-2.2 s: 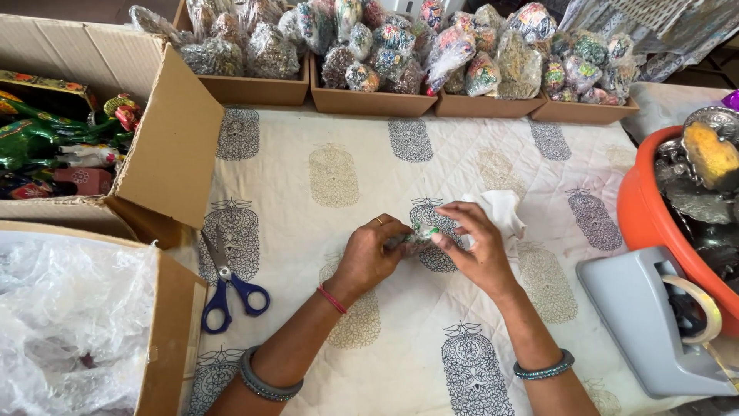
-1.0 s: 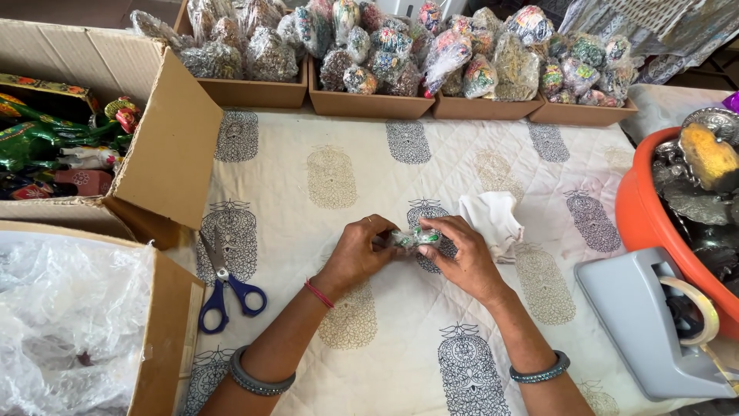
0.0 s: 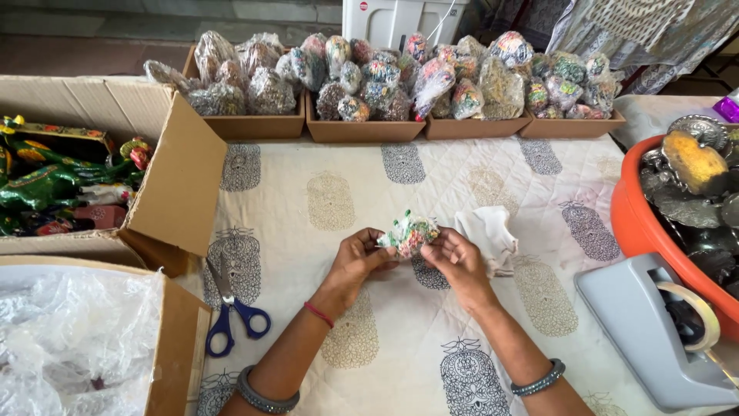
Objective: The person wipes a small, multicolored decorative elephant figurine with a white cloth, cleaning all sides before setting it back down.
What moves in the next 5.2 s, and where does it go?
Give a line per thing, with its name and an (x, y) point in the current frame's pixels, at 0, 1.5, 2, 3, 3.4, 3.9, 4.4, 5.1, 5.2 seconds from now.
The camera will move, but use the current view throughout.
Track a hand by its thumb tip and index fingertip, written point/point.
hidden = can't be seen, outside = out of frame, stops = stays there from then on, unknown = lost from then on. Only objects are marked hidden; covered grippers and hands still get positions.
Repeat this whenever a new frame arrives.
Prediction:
small plastic-wrapped multicolored figurine: (409, 235) (411, 259) (413, 258) (406, 254) stops
left hand: (396, 250)/(391, 242) (401, 271)/(403, 237) (411, 280)/(403, 229) (403, 268)/(395, 237) (414, 272)/(410, 244) (408, 266)/(405, 245) stops
right hand: (429, 247)/(426, 234) (429, 276)/(427, 245) (416, 274)/(421, 252) (419, 264)/(419, 254) (416, 266)/(416, 253) (412, 266)/(404, 256) (418, 264)/(407, 253) (418, 252)/(415, 247) (415, 253)/(414, 249)

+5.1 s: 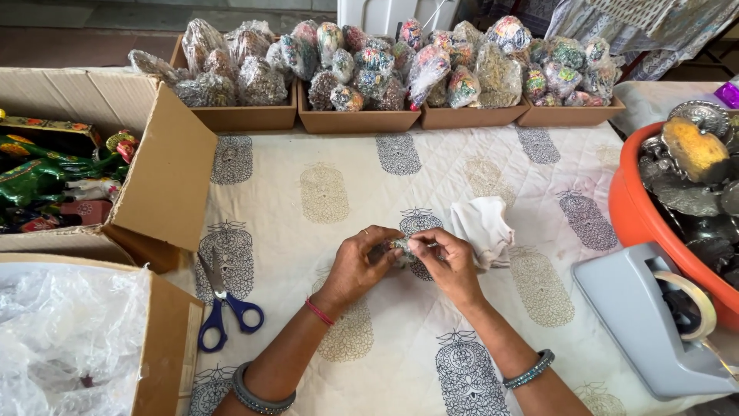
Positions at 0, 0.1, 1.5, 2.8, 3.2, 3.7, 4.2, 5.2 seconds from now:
left hand: (402, 254)/(402, 236) (402, 254)/(402, 236) (400, 254)/(401, 239) (402, 254)/(399, 236) (388, 234)/(387, 218) (403, 255)/(399, 243) (401, 253)/(394, 251) (396, 239)/(388, 217)
right hand: (413, 246)/(410, 240) (410, 247)/(410, 242) (411, 250)/(415, 243) (403, 262)/(402, 235) (415, 252)/(417, 230) (423, 238)/(423, 224) (419, 241)/(423, 217) (411, 250)/(408, 223)

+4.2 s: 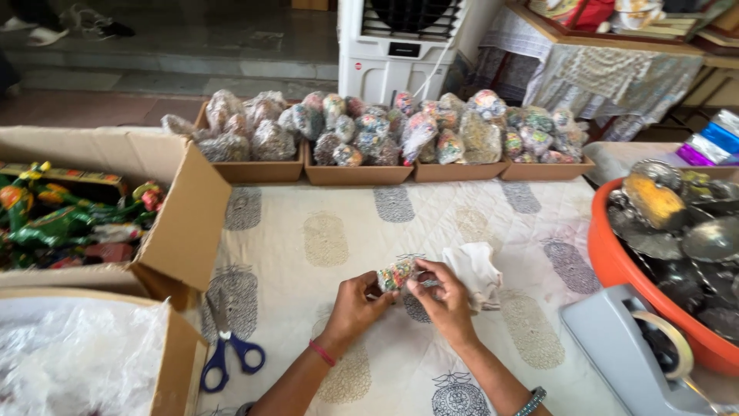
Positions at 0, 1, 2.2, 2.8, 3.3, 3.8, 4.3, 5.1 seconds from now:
small plastic-wrapped multicolored figurine: (397, 276) (400, 281) (407, 279) (331, 171) (318, 143) (316, 143) (311, 141) (307, 144)
left hand: (397, 295)/(391, 294) (392, 282)/(385, 262) (388, 272)/(383, 257) (375, 262)/(378, 260) (380, 266)/(384, 269) (381, 268)/(384, 270) (380, 268)/(383, 271) (381, 274)/(382, 271)
right hand: (413, 284)/(417, 261) (406, 292)/(404, 268) (414, 291)/(415, 267) (334, 180)/(341, 160) (313, 150)/(319, 132) (306, 151)/(318, 136) (302, 155)/(315, 132) (457, 258)/(479, 238)

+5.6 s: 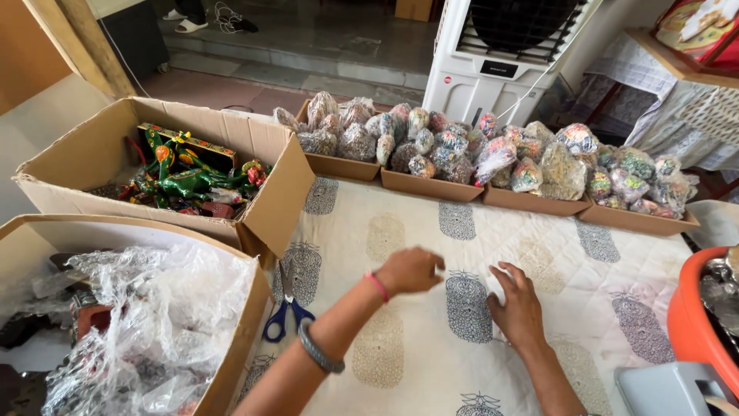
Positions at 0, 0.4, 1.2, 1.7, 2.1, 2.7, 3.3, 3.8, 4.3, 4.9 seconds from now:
white cloth: (498, 298) (494, 297) (511, 290) (513, 288) (511, 289) (514, 294) (511, 295) (509, 295) (506, 300) (495, 302)
small green painted animal figurine with multicolored saddle: (253, 173) (253, 173) (253, 173) (253, 173) (253, 173) (253, 173) (222, 154) (224, 157) (207, 142) (331, 142)
left hand: (440, 277)/(440, 271) (292, 161)/(286, 159) (208, 186)/(211, 186) (223, 178)/(225, 177) (228, 190)/(228, 186) (226, 188)/(226, 182) (215, 150)/(216, 142) (222, 149)/(213, 146) (205, 141)/(199, 130) (326, 144)/(319, 140)
right hand: (489, 297)/(493, 268) (478, 287)/(499, 264) (499, 297)/(509, 283) (503, 292)/(512, 276) (514, 280)/(521, 267) (501, 299)/(512, 288) (498, 301)/(512, 286) (497, 302)/(513, 284) (496, 301)/(513, 283) (483, 297)/(497, 278)

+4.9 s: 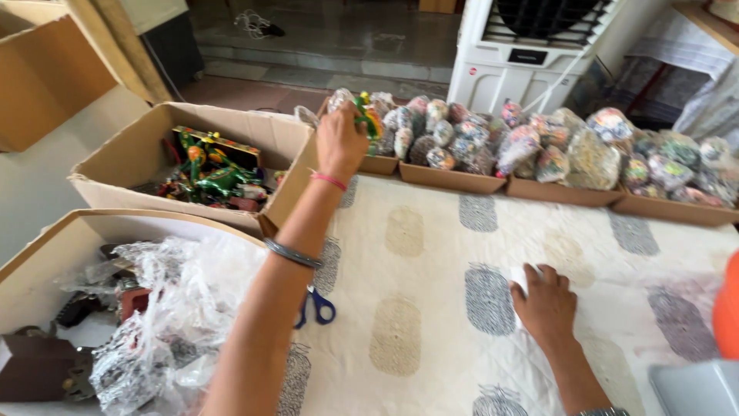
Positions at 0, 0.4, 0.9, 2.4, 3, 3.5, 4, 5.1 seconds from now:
white cloth: (524, 291) (526, 283) (491, 274) (487, 289) (505, 279) (504, 296) (483, 276) (502, 291)
small green painted animal figurine with multicolored saddle: (366, 119) (449, 240) (466, 265) (466, 282) (473, 274) (481, 288) (466, 267) (478, 285)
left hand: (360, 122)/(354, 119) (437, 251)/(433, 246) (457, 285)/(456, 276) (465, 295)/(469, 278) (469, 288)/(460, 279) (473, 300)/(477, 280) (464, 278)/(459, 275) (458, 284)/(473, 274)
right hand: (512, 286)/(528, 268) (519, 282)/(530, 264) (493, 268)/(502, 246) (482, 291)/(477, 268) (512, 270)/(523, 250) (501, 272)/(497, 270) (479, 275)/(488, 247) (501, 275)/(494, 266)

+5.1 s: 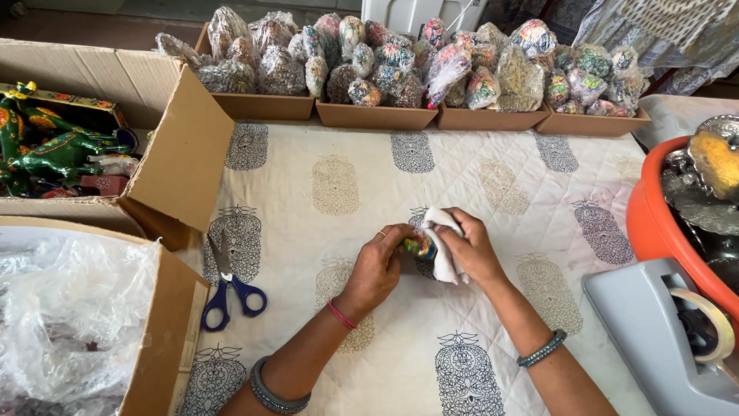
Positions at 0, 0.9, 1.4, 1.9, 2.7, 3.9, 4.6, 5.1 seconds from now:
white cloth: (442, 243) (445, 234) (430, 245) (437, 233) (424, 243) (429, 236) (435, 230) (424, 233)
small green painted animal figurine with multicolored saddle: (418, 245) (413, 245) (402, 231) (402, 225) (398, 222) (399, 213) (407, 221) (395, 227)
left hand: (397, 248)/(411, 234) (388, 256)/(405, 226) (392, 237)/(397, 224) (389, 231)/(388, 221) (388, 226)/(388, 227) (391, 225)/(386, 218) (403, 238)/(395, 226) (388, 233)/(382, 209)
right hand: (439, 227)/(431, 218) (442, 224)/(445, 204) (428, 234)/(426, 217) (445, 219)/(438, 206) (420, 230)/(420, 209) (426, 224)/(436, 203) (428, 231)/(433, 208) (412, 239)/(417, 216)

